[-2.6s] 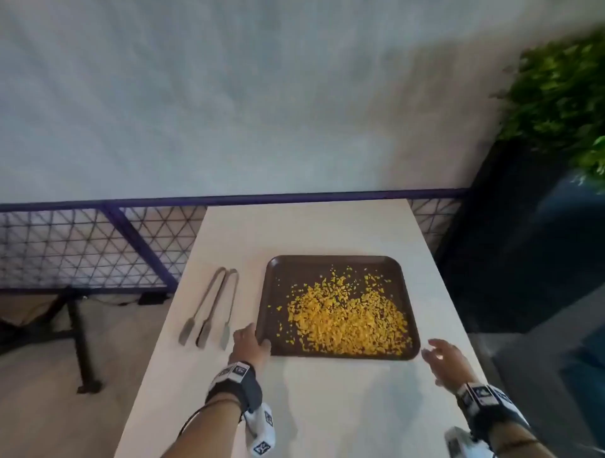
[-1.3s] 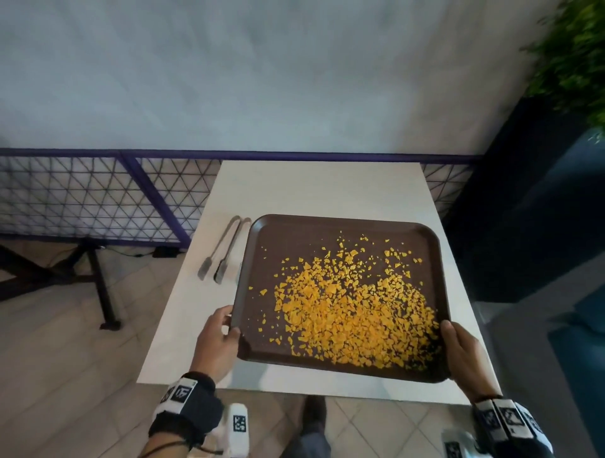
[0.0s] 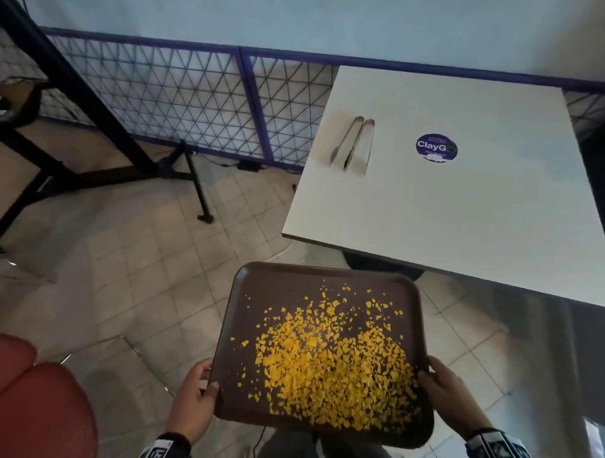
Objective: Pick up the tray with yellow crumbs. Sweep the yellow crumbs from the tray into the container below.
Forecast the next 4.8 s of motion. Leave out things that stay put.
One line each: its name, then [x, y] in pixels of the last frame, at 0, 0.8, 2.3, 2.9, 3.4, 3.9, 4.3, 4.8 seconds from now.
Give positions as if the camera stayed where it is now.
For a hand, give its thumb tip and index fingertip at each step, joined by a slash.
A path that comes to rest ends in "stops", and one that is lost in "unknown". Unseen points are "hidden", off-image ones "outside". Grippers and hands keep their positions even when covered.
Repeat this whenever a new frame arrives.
brown plastic tray: [325, 350] [321, 315] [333, 294] stops
yellow crumbs: [331, 370] [324, 330] [329, 295] [326, 296] stops
left hand: [217, 382]/[221, 361] [250, 335]/[248, 322] [317, 326]/[320, 309] [318, 331]/[322, 315] [335, 343]/[341, 329] [341, 343]/[345, 330] [315, 329]/[318, 315] [317, 332]/[321, 322]
right hand: [422, 372]/[412, 360] [382, 335]/[382, 337] [375, 310]/[368, 310] [374, 309]/[366, 311] stops

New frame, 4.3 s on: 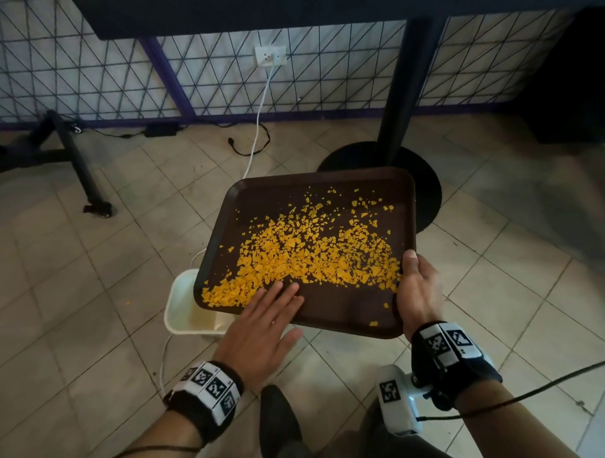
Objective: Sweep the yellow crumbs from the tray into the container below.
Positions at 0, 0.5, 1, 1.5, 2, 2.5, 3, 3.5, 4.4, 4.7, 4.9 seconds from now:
brown plastic tray: [313, 249] [312, 248] [309, 250] [310, 250] [307, 250] [310, 250] [307, 251] [302, 250] [313, 248] [309, 247] [302, 254]
yellow crumbs: [301, 255] [299, 255] [294, 260] [290, 259] [275, 254] [272, 254] [266, 261] [258, 265] [257, 251] [256, 269] [250, 278]
left hand: [299, 328]/[298, 299] [303, 333]/[307, 310] [350, 341]/[348, 301] [395, 334]/[393, 288] [338, 306]/[328, 265] [331, 295]/[317, 258] [356, 318]/[345, 274] [387, 321]/[385, 281] [303, 274]/[290, 243] [386, 300]/[386, 262] [338, 296]/[328, 260]
right hand: [413, 248]/[393, 254] [409, 246]/[388, 257] [406, 246]/[385, 259] [406, 250]/[386, 255] [406, 249]/[385, 258] [407, 247]/[385, 255] [404, 247]/[381, 257] [401, 249]/[379, 258] [410, 246]/[386, 258] [405, 246]/[383, 254] [398, 247]/[376, 256]

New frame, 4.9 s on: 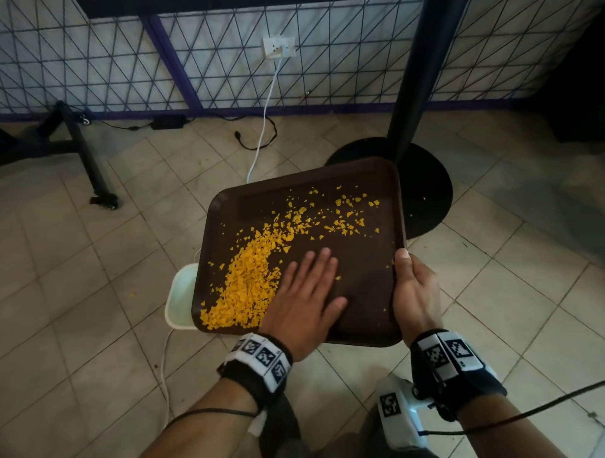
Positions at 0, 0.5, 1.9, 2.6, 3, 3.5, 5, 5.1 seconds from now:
yellow crumbs: [251, 276] [247, 280] [247, 274] [247, 269] [243, 263] [244, 273] [236, 263] [234, 260]
left hand: [341, 297]/[332, 259] [373, 337]/[381, 296] [362, 276]/[360, 240] [368, 248]/[363, 208] [334, 243]/[319, 209] [377, 241]/[369, 204] [308, 241]/[291, 212] [301, 236]/[283, 209]

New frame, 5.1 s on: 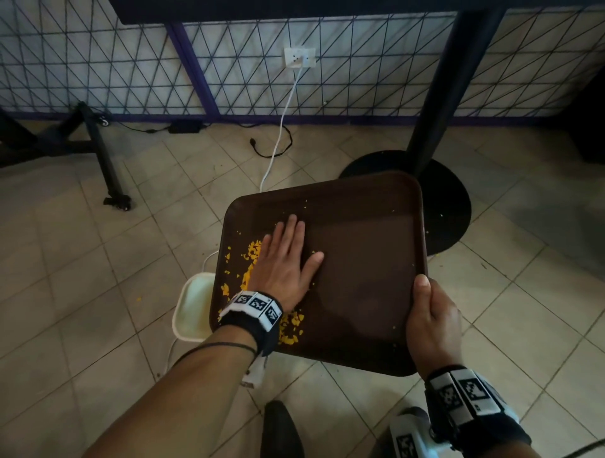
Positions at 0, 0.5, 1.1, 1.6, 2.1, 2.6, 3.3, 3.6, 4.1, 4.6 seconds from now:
yellow crumbs: [248, 274] [286, 316] [257, 283] [262, 299] [265, 294] [270, 278] [258, 290] [259, 287] [270, 277] [275, 284]
left hand: [319, 253]/[301, 222] [304, 237]/[284, 214] [345, 275]/[339, 239] [384, 347]/[395, 303] [406, 386]/[407, 331] [276, 354]/[271, 319] [325, 370]/[323, 328] [308, 369]/[304, 330] [260, 280]/[256, 252] [266, 287]/[256, 265]
right hand: [424, 275]/[404, 291] [427, 274]/[406, 290] [421, 273]/[400, 287] [427, 272]/[404, 285] [426, 269]/[403, 282] [430, 270]/[409, 288] [416, 271]/[399, 288] [414, 270]/[398, 287] [408, 271]/[394, 288] [407, 275]/[393, 291]

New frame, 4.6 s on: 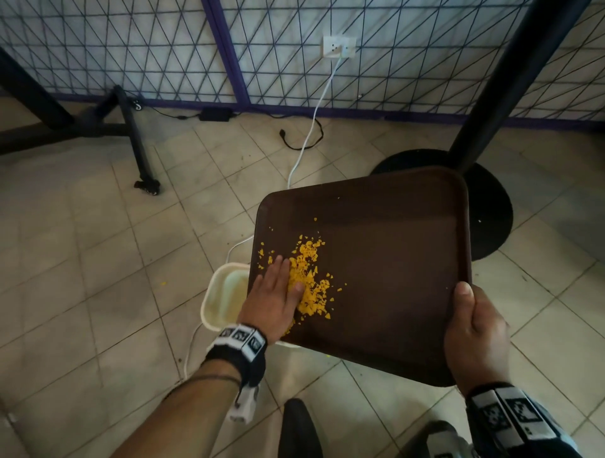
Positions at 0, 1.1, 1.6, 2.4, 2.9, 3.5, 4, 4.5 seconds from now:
yellow crumbs: [309, 281] [312, 293] [320, 305] [274, 289] [280, 298] [292, 304] [303, 304] [314, 302]
left hand: [301, 283]/[289, 260] [312, 219]/[290, 207] [331, 241]/[310, 216] [361, 242]/[339, 213] [370, 283]/[348, 246] [296, 229]/[275, 211] [287, 295]/[273, 271] [322, 316]/[304, 281]
right hand: [466, 285]/[445, 300] [474, 291]/[454, 304] [477, 292]/[458, 306] stops

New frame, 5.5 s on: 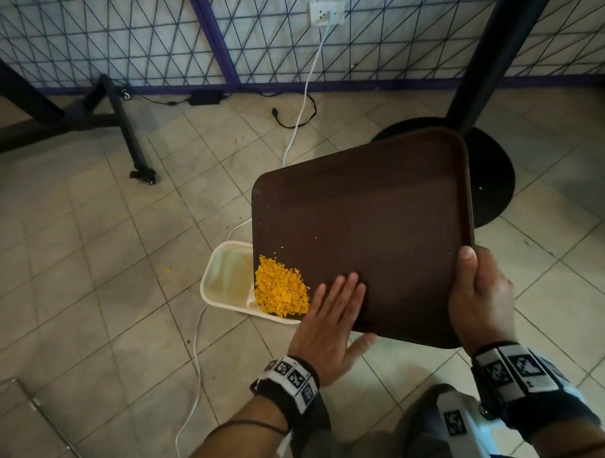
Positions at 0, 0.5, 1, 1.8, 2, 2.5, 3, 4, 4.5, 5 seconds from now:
brown plastic tray: [362, 238] [364, 238] [364, 236] [364, 227] [364, 227] [376, 219] stops
yellow crumbs: [280, 288] [277, 283] [288, 299] [292, 290] [290, 291] [296, 282] [289, 288] [255, 293] [280, 293] [283, 306]
left hand: [371, 333]/[359, 286] [284, 309]/[278, 281] [286, 264]/[272, 244] [280, 283]/[274, 260] [275, 275]/[269, 251] [286, 282]/[280, 260] [279, 247]/[272, 226] [311, 272]/[293, 246] [374, 330]/[363, 285] [278, 300]/[274, 275]
right hand: [468, 248]/[453, 261] [470, 247]/[455, 261] [471, 249]/[456, 259] [468, 245]/[455, 259] [468, 245]/[454, 259] [482, 241]/[468, 258] [477, 240]/[463, 256] [478, 242]/[462, 256] [478, 240]/[463, 259] [480, 239]/[463, 253]

